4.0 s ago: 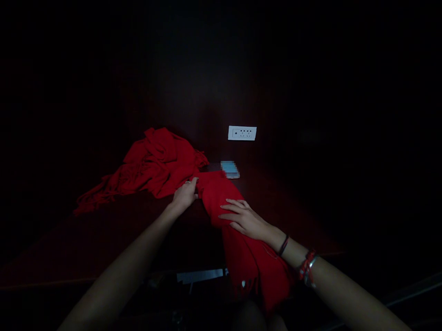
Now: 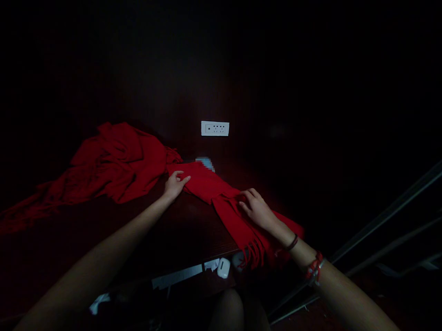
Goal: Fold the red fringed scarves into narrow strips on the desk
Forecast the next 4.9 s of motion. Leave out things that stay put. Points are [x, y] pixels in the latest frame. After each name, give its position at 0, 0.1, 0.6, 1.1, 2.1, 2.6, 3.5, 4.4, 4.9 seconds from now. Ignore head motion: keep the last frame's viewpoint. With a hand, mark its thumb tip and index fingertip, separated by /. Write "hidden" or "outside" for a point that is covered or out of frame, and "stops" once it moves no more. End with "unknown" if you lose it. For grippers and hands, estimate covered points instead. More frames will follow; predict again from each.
red fringed scarf: [228, 202] [227, 202] [222, 201] [227, 199] [221, 210] [220, 209] [224, 214] [218, 221] [219, 223]
left hand: [191, 177]/[185, 173] [184, 171]/[182, 170] [173, 173]/[175, 167] [213, 193]/[214, 179] [208, 197]/[205, 197] [200, 197]/[194, 192] [210, 210]/[202, 197] [201, 208]/[197, 205] [203, 216]/[194, 214]
right hand: [241, 202]/[239, 197] [242, 204]/[240, 198] [243, 179]/[241, 185] [237, 182]/[229, 185] [230, 192]/[231, 189] [227, 186]/[228, 190] [243, 210]/[241, 212] [230, 194]/[228, 195] [243, 212]/[239, 208]

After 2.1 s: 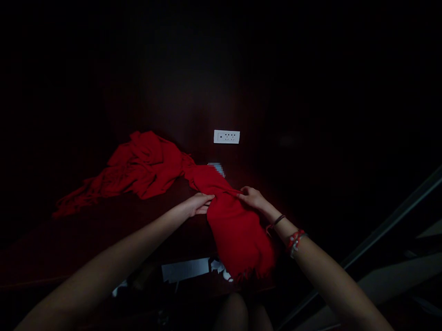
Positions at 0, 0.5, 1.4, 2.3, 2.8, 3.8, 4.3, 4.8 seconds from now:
red fringed scarf: [229, 211] [228, 211] [231, 215] [225, 221] [226, 222] [220, 225] stops
left hand: [217, 198]/[214, 199] [210, 198]/[205, 193] [218, 210]/[212, 198] [210, 207]/[207, 205] [212, 214]/[204, 212] [207, 203]/[199, 192] [202, 208]/[200, 192] [198, 209]/[203, 204]
right hand: [238, 196]/[240, 193] [236, 190]/[237, 194] [250, 213]/[248, 215] [238, 197]/[236, 198] [249, 214]/[245, 209] [229, 206]/[231, 198] [235, 204]/[231, 198] [233, 202]/[228, 198]

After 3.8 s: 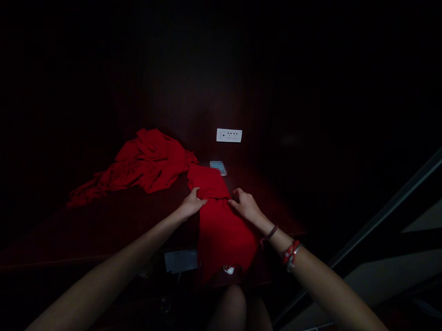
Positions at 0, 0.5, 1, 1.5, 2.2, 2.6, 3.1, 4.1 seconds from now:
red fringed scarf: [221, 219] [221, 221] [219, 219] [220, 220] [234, 197] [215, 187] [222, 190] [210, 189]
left hand: [209, 198]/[201, 188] [204, 203]/[202, 188] [200, 203]/[204, 199] [205, 199]/[207, 201] [202, 188]/[200, 191] [195, 194]/[195, 196] [215, 199]/[217, 188] [226, 203]/[228, 204]
right hand: [230, 202]/[232, 195] [235, 201]/[231, 194] [233, 198]/[229, 194] [228, 202]/[222, 200] [250, 212]/[230, 208] [238, 193]/[227, 194] [248, 213]/[246, 203] [273, 199]/[269, 197]

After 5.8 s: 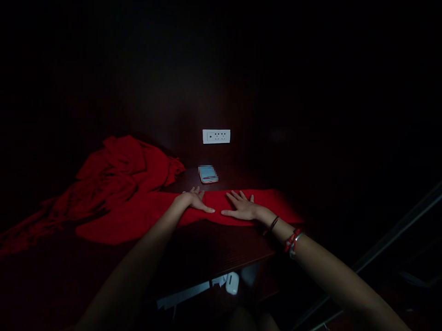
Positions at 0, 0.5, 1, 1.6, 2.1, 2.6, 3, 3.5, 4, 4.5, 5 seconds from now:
red fringed scarf: [214, 204] [214, 207] [208, 208] [214, 208] [220, 207] [218, 207] [213, 204] [208, 208] stops
left hand: [214, 212]/[205, 191] [209, 218]/[201, 194] [206, 214]/[200, 195] [211, 201]/[218, 196] [216, 210]/[214, 197] [219, 216]/[210, 194] [201, 180]/[198, 169] [176, 189]/[177, 186] [190, 207]/[190, 192] [169, 184]/[171, 182] [169, 195]/[167, 188]
right hand: [222, 211]/[225, 193] [228, 209]/[232, 194] [214, 212]/[207, 204] [227, 203]/[227, 189] [242, 200]/[247, 189] [228, 216]/[233, 198] [227, 214]/[232, 195] [198, 193]/[194, 194] [196, 193]/[199, 194] [200, 182]/[199, 177] [208, 188]/[206, 176]

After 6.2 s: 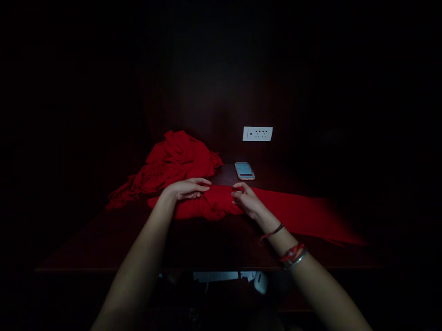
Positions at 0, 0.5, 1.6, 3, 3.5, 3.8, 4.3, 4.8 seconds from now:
red fringed scarf: [232, 203] [232, 203] [233, 208] [247, 201] [245, 205] [244, 206] [239, 206] [241, 208]
left hand: [211, 190]/[213, 185] [213, 202]/[216, 189] [193, 206]/[190, 194] [200, 209]/[203, 207] [198, 204]/[198, 201] [204, 201]/[202, 201] [203, 202]/[197, 196] [201, 208]/[199, 192]
right hand: [231, 194]/[233, 187] [233, 200]/[237, 187] [236, 217]/[231, 197] [210, 215]/[207, 199] [202, 214]/[200, 214] [201, 218]/[197, 218] [238, 213]/[239, 203] [247, 222]/[241, 205]

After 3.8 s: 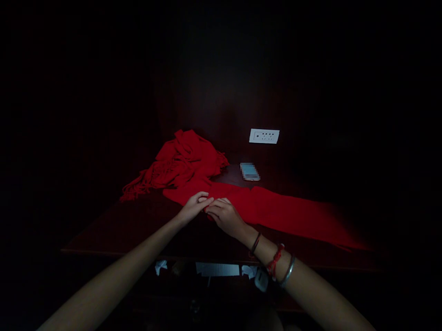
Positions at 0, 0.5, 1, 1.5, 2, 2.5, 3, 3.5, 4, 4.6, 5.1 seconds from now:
left hand: [211, 198]/[209, 198] [211, 199]/[204, 193] [209, 204]/[207, 189] [215, 208]/[196, 190] [214, 204]/[198, 195] [219, 201]/[216, 199] [206, 213]/[191, 222] [204, 205]/[205, 200] [192, 213]/[201, 205] [203, 211]/[206, 210] [198, 221]/[200, 219]
right hand: [209, 213]/[205, 214] [244, 211]/[244, 202] [252, 220]/[247, 204] [252, 218]/[250, 201] [252, 217]/[250, 201] [255, 216]/[253, 202] [251, 223]/[248, 205] [225, 223]/[225, 201] [213, 215]/[210, 197] [214, 219]/[207, 205] [218, 222]/[209, 211]

